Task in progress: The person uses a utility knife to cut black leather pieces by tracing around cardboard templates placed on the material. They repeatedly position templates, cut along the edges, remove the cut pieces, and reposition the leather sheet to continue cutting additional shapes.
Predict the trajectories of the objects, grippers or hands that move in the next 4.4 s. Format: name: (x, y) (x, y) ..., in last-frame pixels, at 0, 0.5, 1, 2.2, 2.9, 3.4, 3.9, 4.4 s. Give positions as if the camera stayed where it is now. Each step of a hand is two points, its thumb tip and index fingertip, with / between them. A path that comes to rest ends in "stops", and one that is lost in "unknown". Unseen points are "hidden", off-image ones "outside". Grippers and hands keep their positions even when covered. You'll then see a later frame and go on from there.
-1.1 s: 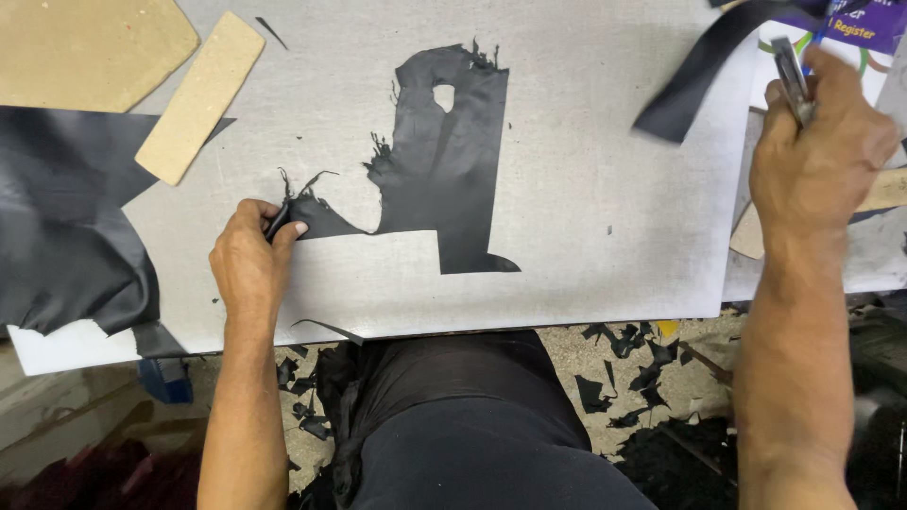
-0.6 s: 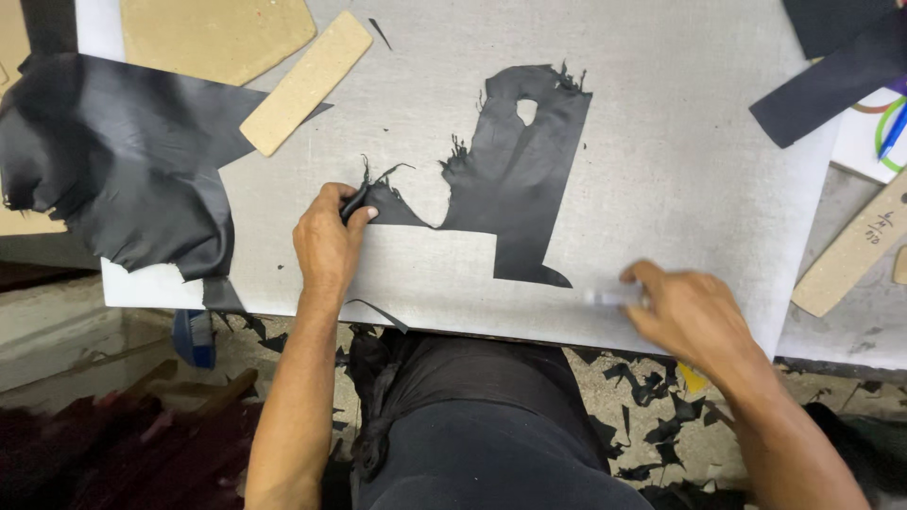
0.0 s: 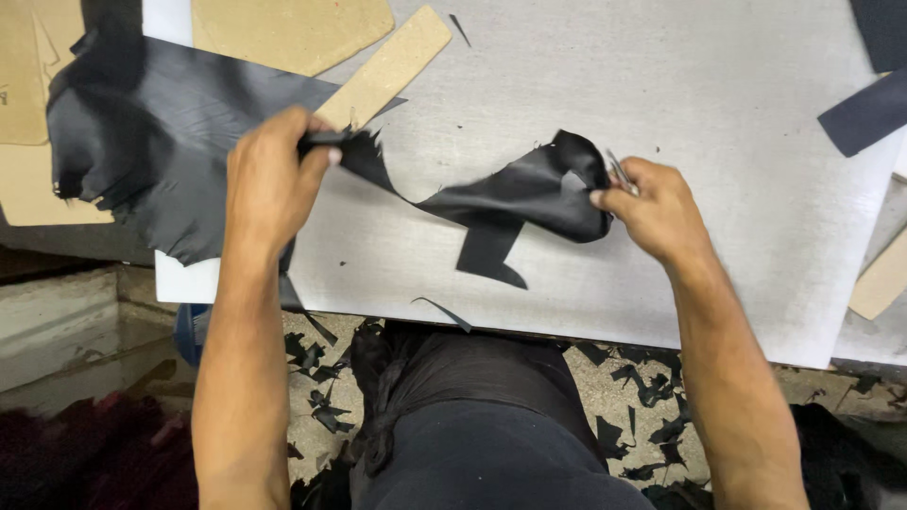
metal utility knife: (621, 174) (713, 265) (739, 261) (594, 227) (713, 271) (654, 303) (520, 263) (525, 287)
ragged black leather scrap with a hole: (510, 195) (616, 210) (596, 209) (628, 200) stops
plain rectangular cardboard template: (383, 71) (383, 71) (382, 66) (584, 244) (591, 245) (593, 247) (603, 252) (601, 259)
left hand: (342, 148)/(334, 129) (567, 319)/(580, 254) (365, 113)/(342, 63) (587, 333)/(575, 259) (602, 313)/(610, 255) (593, 286)/(647, 251) (599, 236)/(617, 243) (599, 243)/(617, 249)
right hand: (604, 195)/(618, 202) (688, 271)/(711, 266) (700, 258)/(703, 253) (615, 245)/(597, 222) (723, 288)/(718, 268) (650, 330)/(662, 303) (523, 280)/(530, 255) (535, 311)/(534, 284)

